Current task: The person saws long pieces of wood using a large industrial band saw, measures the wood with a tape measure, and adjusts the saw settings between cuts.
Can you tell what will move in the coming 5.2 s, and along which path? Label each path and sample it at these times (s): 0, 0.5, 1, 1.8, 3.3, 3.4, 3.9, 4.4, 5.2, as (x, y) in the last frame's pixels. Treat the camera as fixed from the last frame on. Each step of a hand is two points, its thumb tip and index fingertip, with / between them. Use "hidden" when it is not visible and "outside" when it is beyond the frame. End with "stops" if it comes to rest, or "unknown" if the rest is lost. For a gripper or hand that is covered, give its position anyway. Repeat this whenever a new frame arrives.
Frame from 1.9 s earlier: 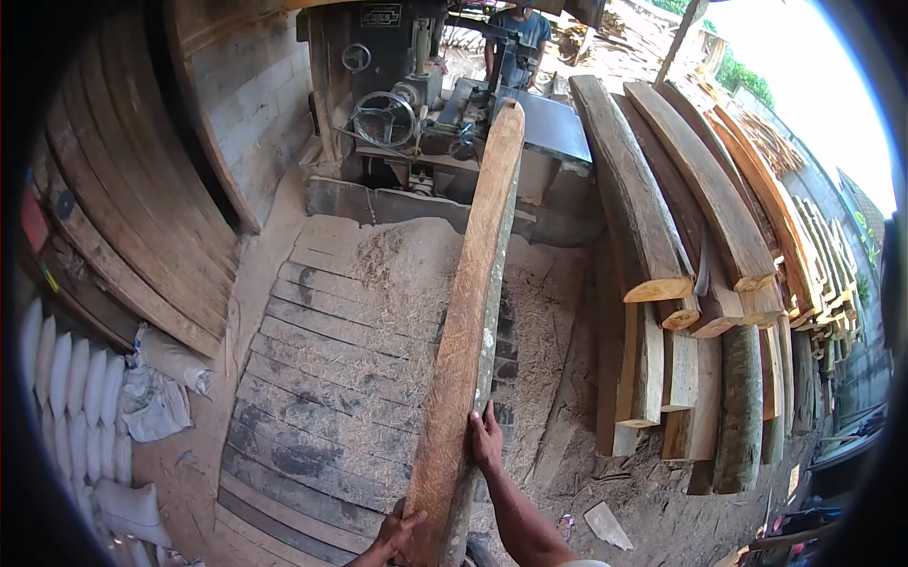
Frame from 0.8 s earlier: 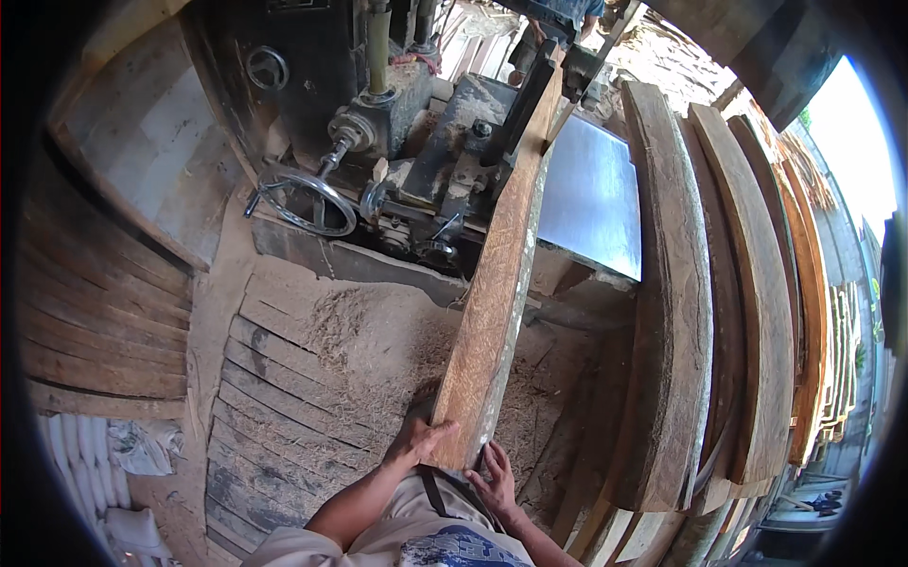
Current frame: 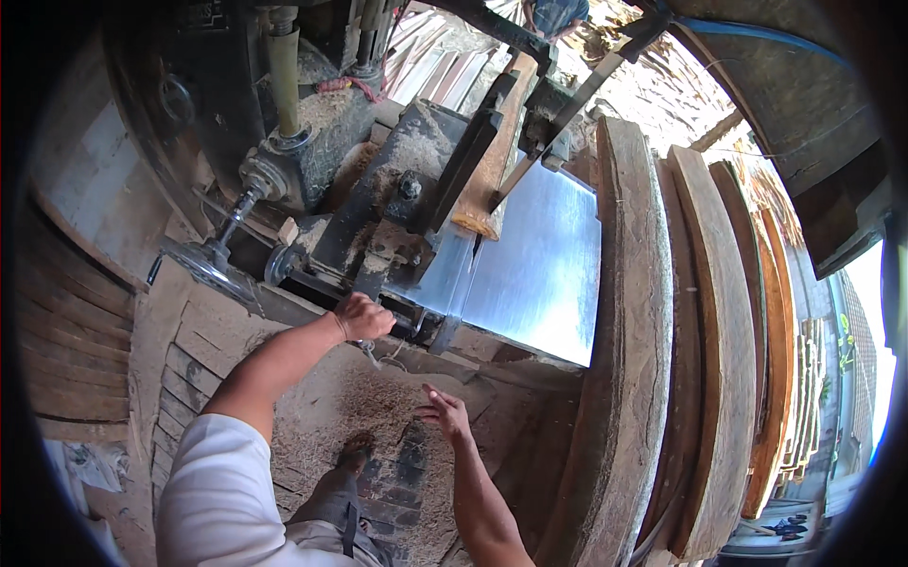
long narrow wooden plank: (497, 142) (497, 142) (513, 280) (511, 367) (410, 565) outside outside outside (379, 559)
band saw fence with adjustment knob: (394, 241) (391, 243) (410, 253) (423, 247) (422, 260) stops
left hand: (395, 323)/(379, 323) (334, 321)/(338, 326) (369, 328)/(361, 336) (370, 314)/(372, 320) outside outside outside outside outside
right hand: (432, 392)/(427, 387) (447, 527)/(439, 527) (464, 364)/(510, 341) (470, 475)/(502, 450) outside outside outside outside (370, 564)/(369, 542)

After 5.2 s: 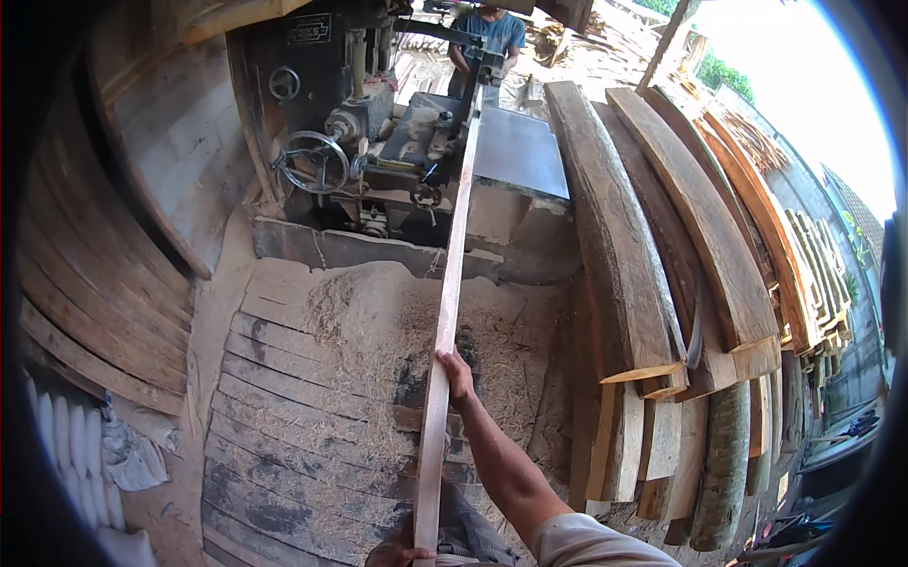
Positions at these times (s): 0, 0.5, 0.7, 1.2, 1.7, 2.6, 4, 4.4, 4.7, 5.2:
long narrow wooden plank: (448, 312) (457, 239) (463, 215) (469, 158) (473, 151) (475, 125) hidden hidden hidden hidden
left hand: (423, 544)/(422, 523) (431, 455)/(426, 435) (436, 413)/(432, 396) (457, 300)/(456, 293) (468, 223)/(471, 233) (522, 333)/(525, 329) (465, 391)/(458, 390) (371, 351)/(354, 369) (476, 346)/(462, 371) (578, 360)/(594, 374)
right hand: (441, 354)/(438, 342) (453, 274)/(451, 273) (458, 245)/(456, 246) (467, 285)/(471, 268) (468, 245)/(473, 245) (428, 260)/(423, 259) (531, 420)/(518, 430) (596, 409)/(575, 412) (662, 405)/(636, 395) (679, 383)/(654, 367)

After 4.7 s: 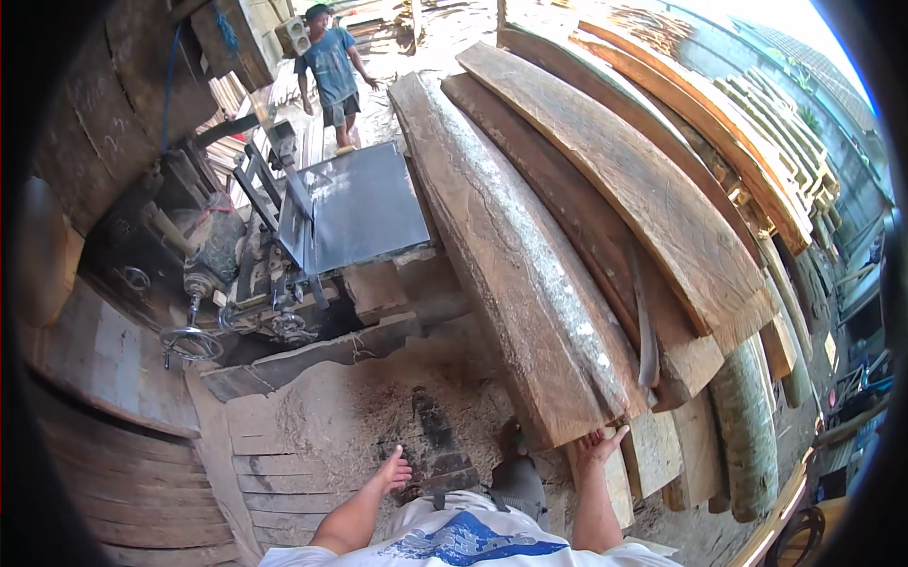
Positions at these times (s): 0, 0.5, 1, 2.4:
large thick timber with bark edges: (504, 255) (501, 253) (489, 235) (464, 425)
left hand: (399, 445)/(406, 462) (509, 416)/(538, 418) (502, 422)/(531, 416) outside/(436, 554)
right hand: (628, 426)/(597, 418) (638, 403)/(602, 390) (617, 403)/(585, 400) outside

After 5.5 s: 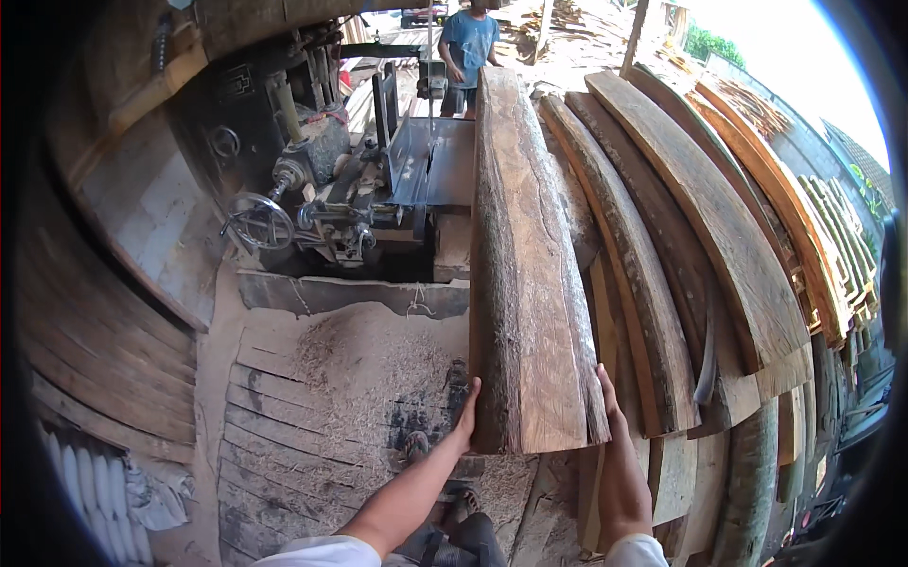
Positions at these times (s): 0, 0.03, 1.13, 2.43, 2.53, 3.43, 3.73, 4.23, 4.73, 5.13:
large thick timber with bark edges: (525, 255) (522, 255) outside outside outside outside outside (403, 496) (413, 380) (413, 298)
left hand: (477, 381)/(490, 393) (473, 379)/(485, 391) outside outside outside outside outside outside (380, 557)/(395, 559) (380, 508)/(382, 505)
right hand: (602, 365)/(573, 372) (598, 363)/(567, 370) outside outside outside outside outside outside (518, 539)/(499, 530) (526, 477)/(505, 473)

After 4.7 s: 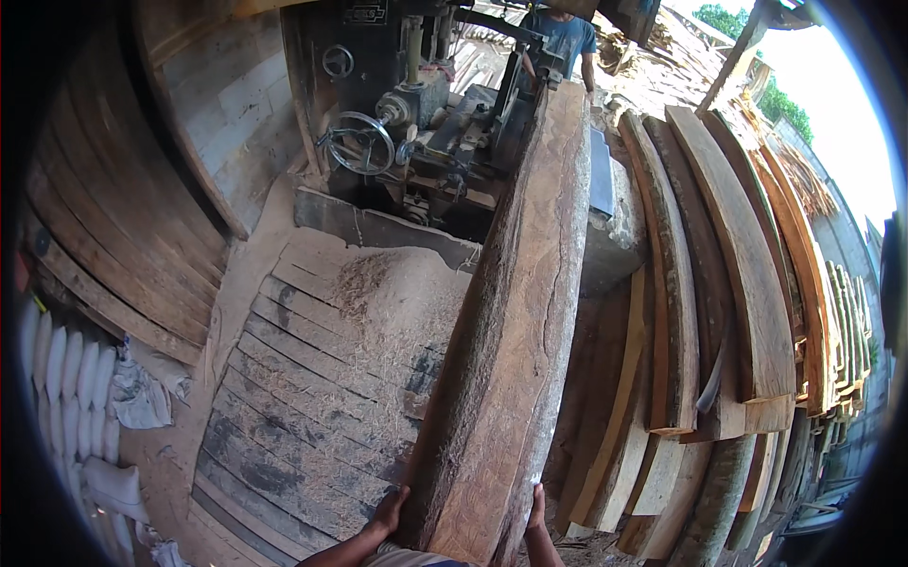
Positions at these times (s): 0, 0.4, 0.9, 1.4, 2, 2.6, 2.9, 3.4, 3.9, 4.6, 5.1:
large thick timber with bark edges: (522, 312) (539, 244) (552, 182) (547, 128) (554, 80) (563, 77) (557, 71) (557, 71) (557, 71) (604, 218) (606, 259)
left hand: (401, 490)/(408, 496) (427, 435)/(420, 436) (455, 360)/(453, 372) (487, 278)/(485, 308) (507, 192)/(489, 213) (431, 321)/(415, 341) (418, 330)/(407, 354) (440, 303)/(423, 320) (457, 258)/(429, 260) (504, 291)/(497, 313) (498, 348)/(487, 351)
right hand: (541, 486)/(519, 479) (561, 429)/(539, 426) (579, 355)/(556, 359) (575, 294)/(578, 295) (579, 213)/(587, 214) (585, 168)/(589, 176) (597, 191)/(600, 196) (629, 260)/(629, 267) (562, 385)/(566, 392) (581, 409)/(589, 404) (579, 463)/(583, 442)

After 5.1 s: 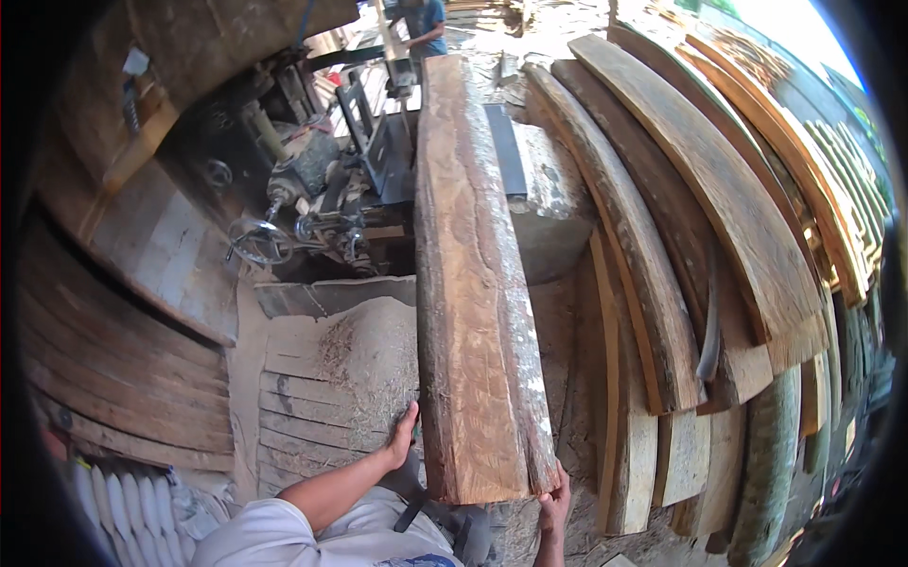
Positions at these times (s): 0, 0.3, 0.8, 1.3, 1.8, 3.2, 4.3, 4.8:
large thick timber with bark edges: (472, 276) (463, 261) (472, 209) stops
band saw fence with adjustment knob: (352, 191) (352, 191) (352, 188) (333, 186) (335, 198) (331, 222) (324, 195) (328, 198)
left hand: (413, 404)/(422, 399) (420, 272)/(435, 278) (344, 245)/(362, 246) (341, 254)/(322, 242) (339, 252)/(337, 261) (326, 232)/(329, 234) (308, 248)/(314, 259) (304, 251)/(313, 262)
right hand: (542, 495)/(557, 461) (617, 436)/(615, 419) (465, 334)/(461, 355) (378, 316)/(381, 326) (381, 225)/(379, 231) (355, 242)/(347, 244) (344, 260)/(341, 266) (344, 261)/(340, 265)

